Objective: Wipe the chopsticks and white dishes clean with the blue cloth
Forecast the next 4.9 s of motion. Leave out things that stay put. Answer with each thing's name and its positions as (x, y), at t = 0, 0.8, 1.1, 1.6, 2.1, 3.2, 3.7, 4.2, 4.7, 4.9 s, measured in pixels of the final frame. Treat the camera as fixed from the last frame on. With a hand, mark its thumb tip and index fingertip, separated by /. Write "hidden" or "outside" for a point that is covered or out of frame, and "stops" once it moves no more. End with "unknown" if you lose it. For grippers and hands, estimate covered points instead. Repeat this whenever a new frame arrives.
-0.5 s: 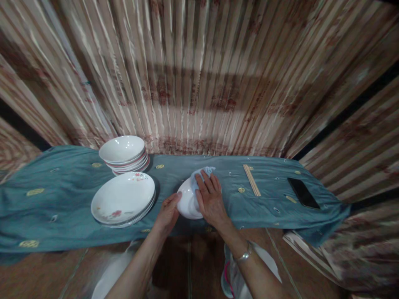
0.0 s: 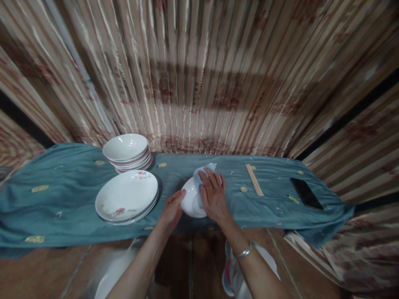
light blue cloth: (203, 174) (210, 196) (213, 197) (207, 206) (207, 204) (194, 182) (204, 176) (214, 188) (201, 190) (193, 193)
left hand: (187, 190)/(190, 189) (177, 189)/(181, 188) (178, 188)/(181, 187) (177, 191)/(180, 186) (176, 190)/(178, 185) (180, 194)/(184, 193) (185, 198)/(189, 199) (179, 193)/(183, 193) (175, 190)/(180, 188) (175, 190)/(181, 187)
right hand: (204, 186)/(200, 172) (216, 193)/(212, 187) (217, 195)/(212, 190) (211, 207)/(208, 204) (208, 202)/(205, 195) (192, 194)/(192, 180) (203, 186)/(202, 172) (217, 184)/(211, 182) (202, 201)/(198, 190) (193, 207)/(187, 197)

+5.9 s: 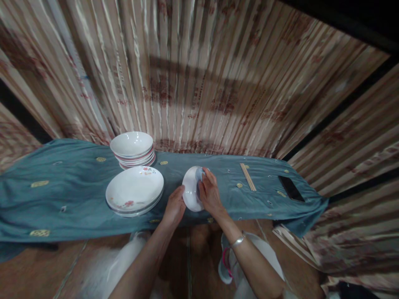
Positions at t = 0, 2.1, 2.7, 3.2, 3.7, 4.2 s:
light blue cloth: (200, 177) (184, 196) (186, 177) (194, 169) (200, 180) (206, 191)
left hand: (187, 186)/(189, 186) (178, 184)/(180, 186) (191, 187)/(190, 184) (196, 192)/(196, 186) (193, 190)/(192, 184) (191, 189)/(189, 183)
right hand: (201, 182)/(197, 173) (187, 209)/(181, 194) (188, 177)/(183, 173) (194, 165)/(193, 171) unknown

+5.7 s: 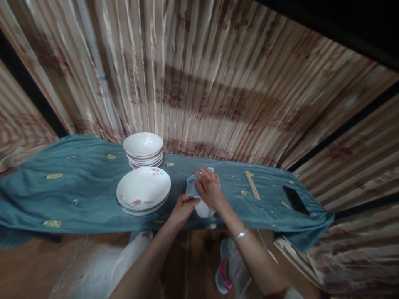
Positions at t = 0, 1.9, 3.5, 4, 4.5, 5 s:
small white floral dish: (204, 202) (201, 189) hidden (215, 190) (209, 187) (206, 188)
light blue cloth: (194, 184) (209, 212) (197, 188) (215, 171) (213, 180) (209, 186)
left hand: (204, 200)/(201, 197) (197, 189)/(196, 185) unknown
right hand: (196, 182)/(194, 175) (210, 209)/(205, 211) (203, 189)/(199, 176) (217, 169)/(212, 170) (217, 183)/(214, 179) (215, 193)/(211, 185)

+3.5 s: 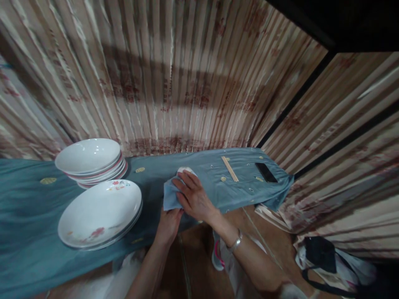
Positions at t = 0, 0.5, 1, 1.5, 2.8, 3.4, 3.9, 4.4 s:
small white floral dish: hidden (192, 190) (186, 189) (182, 190) (185, 188) (192, 194) (188, 193) (186, 184)
light blue cloth: (171, 194) (191, 167) (191, 177) (187, 185) (176, 205) (191, 174) (195, 181) (195, 199)
right hand: (178, 194)/(172, 180) (192, 164)/(187, 167) (195, 180)/(192, 175) (194, 191)/(189, 183) (185, 210)/(175, 198) (196, 179)/(191, 169) (198, 185)/(195, 179) (195, 196)/(186, 192)

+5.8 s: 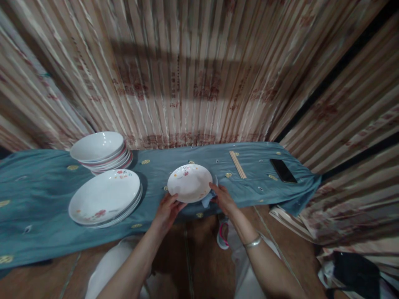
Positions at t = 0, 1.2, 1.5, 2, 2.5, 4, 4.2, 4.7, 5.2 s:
light blue cloth: (210, 194) (188, 193) (179, 187) (183, 170) (195, 171) (189, 172) (194, 171) (199, 188) (184, 190)
left hand: (179, 194)/(177, 187) (180, 193)/(170, 181) (181, 193)/(173, 180) stops
right hand: (208, 183)/(207, 188) (197, 200)/(192, 207) (184, 195)/(177, 198) (184, 182)/(180, 172) (198, 181)/(197, 177) (188, 180)/(186, 178) (195, 177)/(192, 179) (203, 194)/(200, 194) (185, 196)/(182, 196)

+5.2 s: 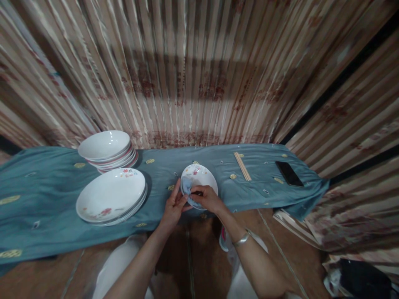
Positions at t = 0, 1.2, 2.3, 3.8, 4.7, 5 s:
light blue cloth: (189, 190) (204, 172) (216, 188) (185, 184) (209, 189) (202, 200)
left hand: (190, 194)/(179, 179) (194, 197)/(182, 181) (192, 197)/(182, 180) (194, 201)/(180, 183) stops
right hand: (190, 196)/(187, 197) (206, 172)/(205, 168) (220, 189)/(217, 188) (187, 179)/(184, 172) (210, 188)/(209, 186) (205, 199)/(202, 196)

